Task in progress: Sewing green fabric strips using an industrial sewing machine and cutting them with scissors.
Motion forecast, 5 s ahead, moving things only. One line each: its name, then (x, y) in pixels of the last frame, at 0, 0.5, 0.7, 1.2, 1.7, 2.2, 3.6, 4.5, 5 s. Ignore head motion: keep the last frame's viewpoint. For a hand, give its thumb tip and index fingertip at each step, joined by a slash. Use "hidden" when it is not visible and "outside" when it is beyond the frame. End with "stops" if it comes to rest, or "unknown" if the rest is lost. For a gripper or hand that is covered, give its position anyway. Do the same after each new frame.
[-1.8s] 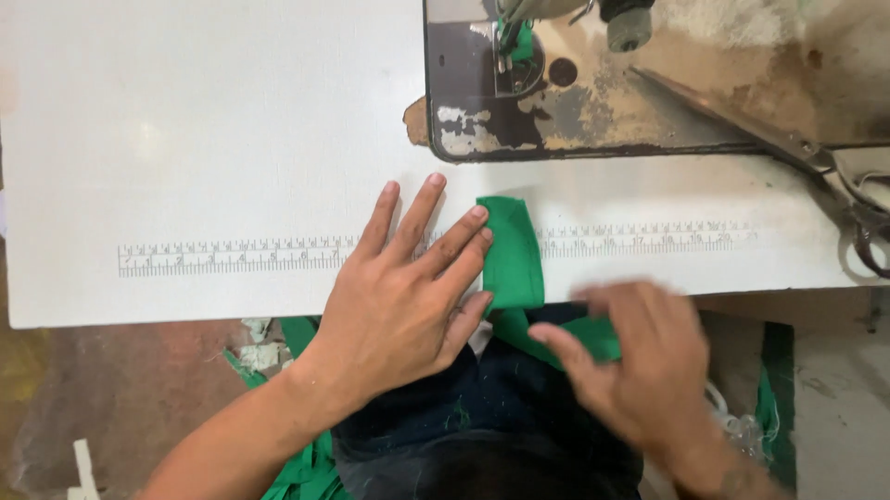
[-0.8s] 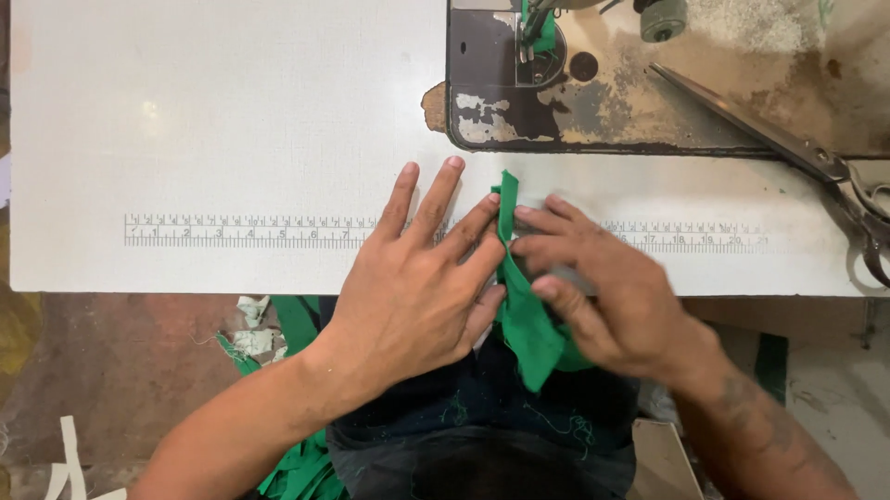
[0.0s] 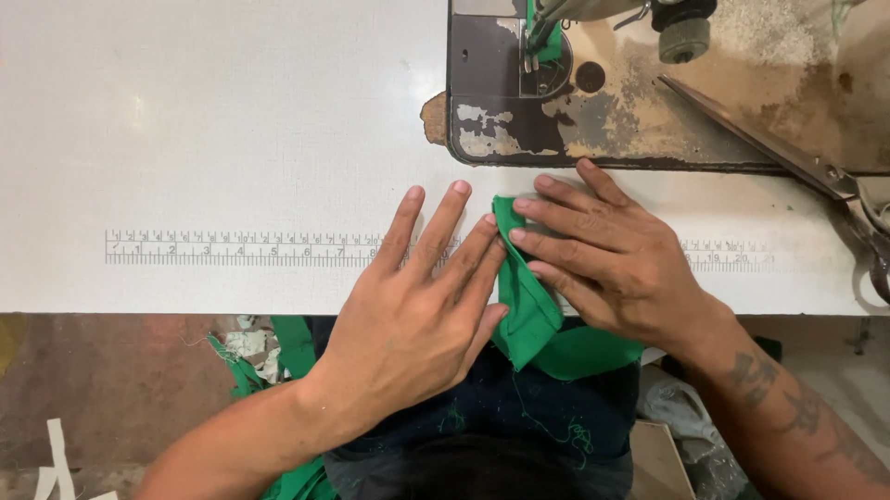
long green fabric strip: (528, 308) (528, 309) (527, 310) (551, 252) (557, 238) (557, 246) (538, 241) (536, 267) (538, 239)
left hand: (514, 311)/(503, 239) (517, 311)/(500, 241) (517, 309)/(500, 243) (527, 194)/(525, 113) (535, 170)/(529, 92) (536, 170)/(530, 91) (527, 302)/(515, 292) (511, 299)/(533, 229) (511, 330)/(528, 262)
right hand: (527, 266)/(511, 229) (521, 272)/(511, 234) (523, 278)/(513, 230) (560, 157)/(544, 118) (567, 141)/(549, 95) (562, 128)/(544, 94) (543, 318)/(528, 258) (543, 253)/(557, 175) (524, 288)/(530, 204)

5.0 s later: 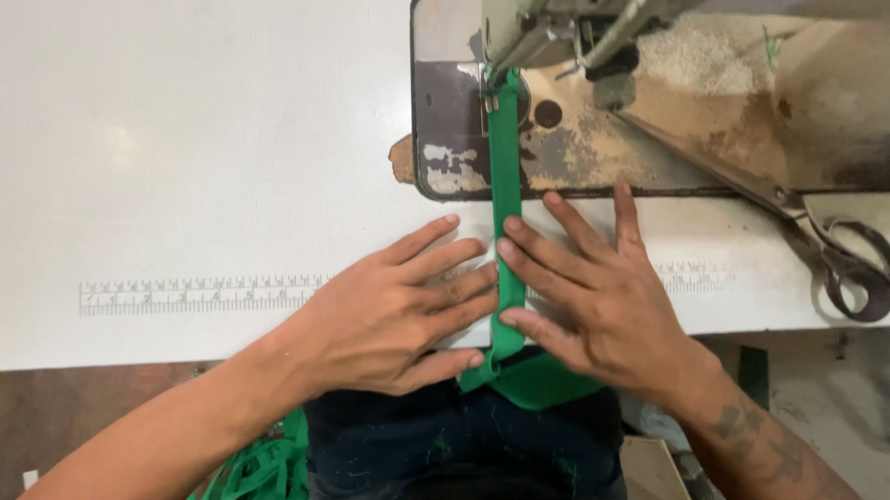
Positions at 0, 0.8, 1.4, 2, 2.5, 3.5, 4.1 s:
long green fabric strip: (510, 271) (512, 249) (508, 304) (515, 291) (510, 303) (507, 234) (526, 287)
left hand: (487, 363)/(502, 293) (476, 234)/(497, 189) (501, 377)/(482, 330) (506, 333)/(492, 313) (489, 327)/(508, 259) (476, 271)/(487, 224) (501, 252)/(497, 194)
right hand: (501, 318)/(499, 239) (516, 219)/(518, 148) (520, 364)/(533, 312) (523, 368)/(502, 303) (517, 284)/(515, 201) (498, 263)/(496, 163) (519, 332)/(556, 285)

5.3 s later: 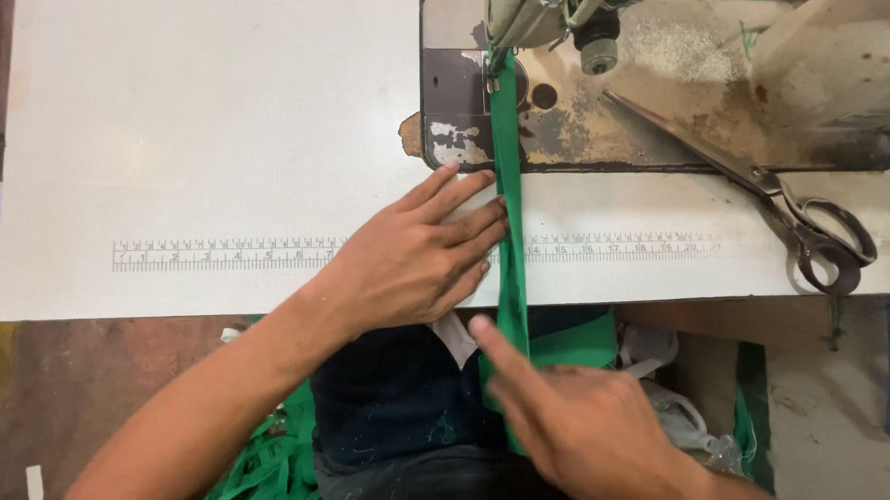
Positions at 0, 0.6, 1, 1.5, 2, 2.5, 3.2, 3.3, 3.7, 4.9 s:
long green fabric strip: (512, 257) (512, 253) (512, 253) (513, 246) (511, 206) (516, 235) (516, 249) (517, 249) (517, 248) (508, 218)
left hand: (491, 276)/(512, 223) (484, 281)/(504, 240) (483, 287)/(508, 238) (488, 304)/(499, 244) (479, 237)/(491, 201) (488, 204)/(499, 164) (506, 333)/(508, 300) (510, 337)/(510, 301) (499, 268)/(511, 225) (473, 242)/(495, 200)
right hand: (519, 382)/(501, 301) (507, 266)/(505, 181) (508, 268)/(508, 182) (499, 294)/(502, 198) (504, 249)/(498, 154) (500, 286)/(540, 216) (525, 326)/(507, 266) (523, 327)/(504, 267) (518, 348)/(498, 280) (508, 238)/(497, 152)

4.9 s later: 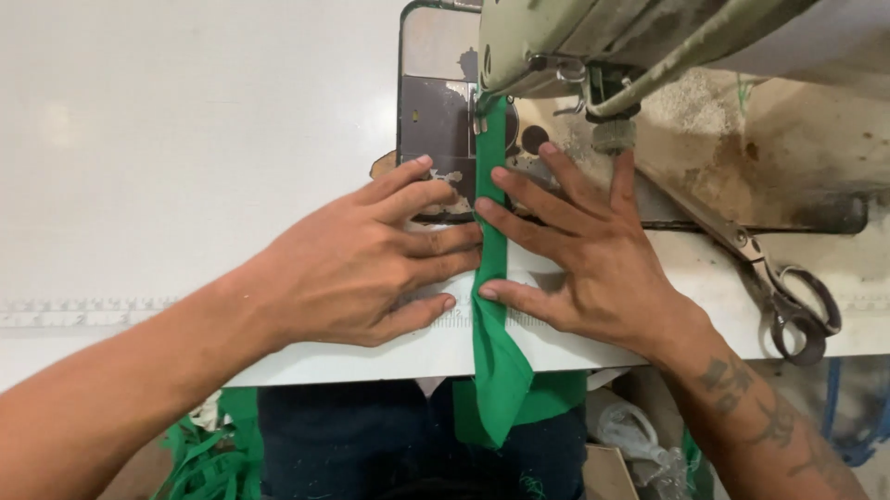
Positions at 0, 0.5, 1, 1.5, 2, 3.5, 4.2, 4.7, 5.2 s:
long green fabric strip: (491, 278) (498, 277) (497, 312) (499, 293) (497, 327) (498, 278) (491, 321) (488, 308) (493, 320)
left hand: (452, 309)/(476, 257) (453, 252)/(482, 203) (488, 377)/(474, 326) (493, 380)/(488, 346) (469, 357)/(495, 289) (452, 256)/(483, 213) (481, 417)/(485, 378) (472, 369)/(458, 365) (469, 357)/(487, 305)
right hand: (488, 293)/(482, 205) (497, 294)/(540, 198) (503, 363)/(533, 310) (501, 366)/(481, 300) (551, 331)/(549, 262) (505, 258)/(515, 197) (495, 434)/(488, 355) (495, 425)/(482, 346) (476, 455)/(494, 373)

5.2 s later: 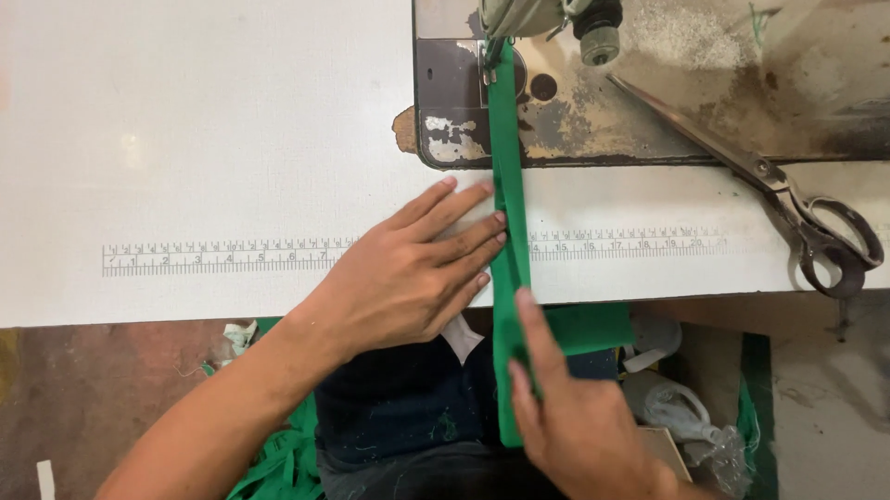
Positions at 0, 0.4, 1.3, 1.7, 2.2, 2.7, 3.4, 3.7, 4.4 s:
left hand: (489, 283)/(506, 239) (475, 284)/(504, 235) (509, 346)/(507, 309) (518, 344)/(510, 309) (519, 343)/(519, 310) (518, 342)/(518, 307) (495, 245)/(501, 207) (497, 271)/(505, 217) (502, 304)/(503, 230)
right hand: (504, 390)/(517, 309) (513, 354)/(560, 295) (531, 383)/(560, 309) (519, 265)/(513, 190) (520, 262)/(513, 188) (509, 274)/(547, 228) (521, 283)/(492, 227) (529, 332)/(525, 268) (502, 272)/(501, 180)

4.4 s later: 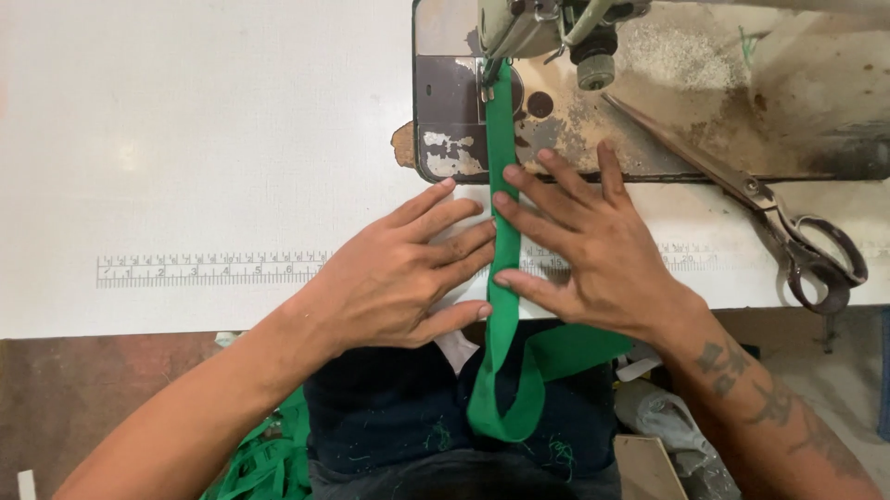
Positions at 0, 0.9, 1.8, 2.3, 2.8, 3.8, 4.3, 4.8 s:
long green fabric strip: (505, 271) (500, 220) (506, 265) (510, 259) (514, 260) (499, 254) (505, 245) (503, 241)
left hand: (494, 315)/(495, 241) (475, 210)/(484, 163) (497, 337)/(501, 308) (495, 249)/(492, 204) (493, 276)/(506, 217) (486, 309)/(501, 257) (483, 311)/(507, 250) (483, 312)/(491, 270)
right hand: (494, 282)/(494, 192) (475, 272)/(509, 199) (523, 353)/(504, 285) (518, 352)/(494, 272) (526, 358)/(528, 277) (492, 434)/(499, 370) (499, 271)/(494, 181) (497, 277)/(511, 170)

